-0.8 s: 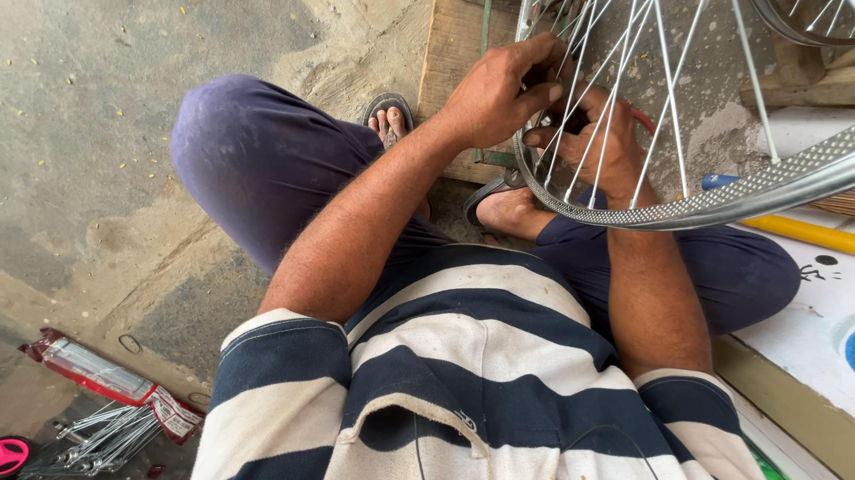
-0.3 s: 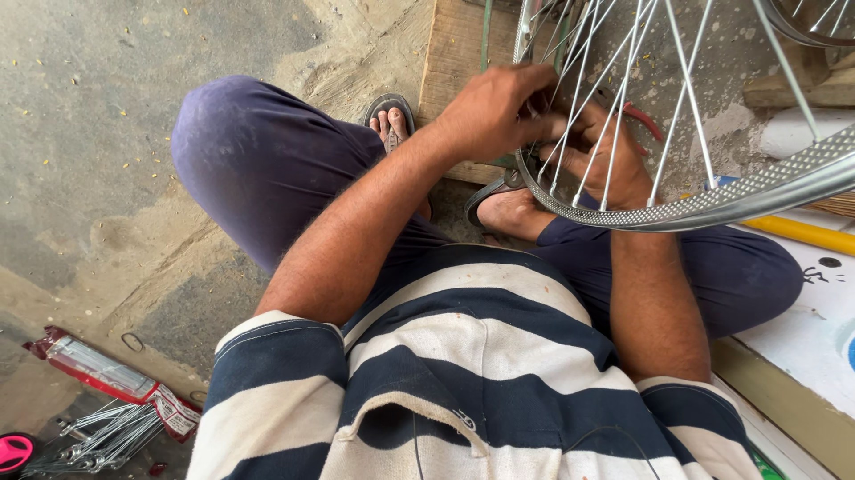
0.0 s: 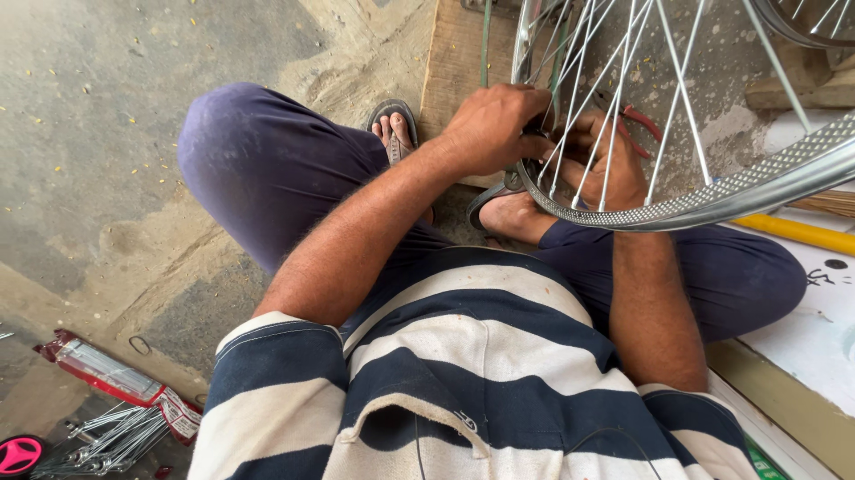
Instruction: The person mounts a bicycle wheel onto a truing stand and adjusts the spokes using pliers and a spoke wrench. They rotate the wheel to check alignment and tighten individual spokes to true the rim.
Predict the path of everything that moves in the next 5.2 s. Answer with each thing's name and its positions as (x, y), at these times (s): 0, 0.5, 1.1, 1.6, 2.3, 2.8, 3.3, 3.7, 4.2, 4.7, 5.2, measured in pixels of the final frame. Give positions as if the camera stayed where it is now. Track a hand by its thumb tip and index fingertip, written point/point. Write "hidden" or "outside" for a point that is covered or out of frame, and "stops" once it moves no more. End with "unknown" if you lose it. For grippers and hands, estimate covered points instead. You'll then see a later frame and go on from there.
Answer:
silver spoked bicycle wheel: (661, 93) (668, 97) (685, 116) (639, 127) (646, 128) (660, 107) (656, 106) (661, 106) (659, 98) (666, 92) (668, 96)
round metal spoke wrench: hidden hidden (607, 116) (588, 139) (585, 140) (541, 127) (539, 125) (538, 128) (601, 126) (543, 124) (546, 137)
left hand: (547, 149)/(534, 118) (560, 127)/(550, 101) (593, 256)/(597, 223) (523, 218)/(537, 189) (525, 206)/(536, 182) (582, 59)/(561, 3) (577, 78)/(556, 22) (577, 81)/(555, 27) (587, 72)/(567, 21) (577, 82)/(569, 27) (574, 83)/(567, 29)
right hand: (546, 160)/(559, 129) (545, 156)/(543, 130) (593, 133)/(601, 109) (600, 142)/(608, 129) (592, 138)/(595, 129) (550, 132)/(557, 108) (542, 125)/(538, 101) (530, 128)/(546, 96) (595, 141)/(611, 121) (554, 120)/(562, 102) (539, 113)/(550, 102)

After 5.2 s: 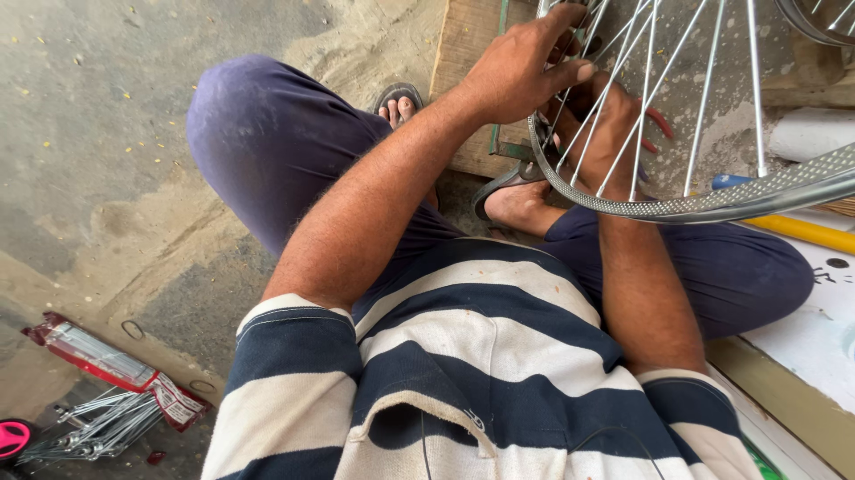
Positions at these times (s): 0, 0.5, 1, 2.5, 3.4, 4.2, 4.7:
silver spoked bicycle wheel: (681, 87) (676, 89) (675, 102) (654, 117) (660, 128) (677, 126) (681, 124)
round metal spoke wrench: (553, 124) (557, 140) hidden hidden (597, 132) (595, 131) (585, 131)
left hand: (585, 69)/(581, 11) (608, 93)/(590, 41) (592, 90)/(576, 40) (578, 103)/(567, 46) (526, 203)/(539, 172) (555, 226)/(568, 196) (561, 216)/(562, 182)
right hand: (547, 99)/(559, 88) (577, 146)/(571, 106) (535, 131)/(555, 90) (532, 122)/(541, 102) (603, 136)/(614, 121) (602, 129)/(605, 123) (589, 128)/(592, 114)

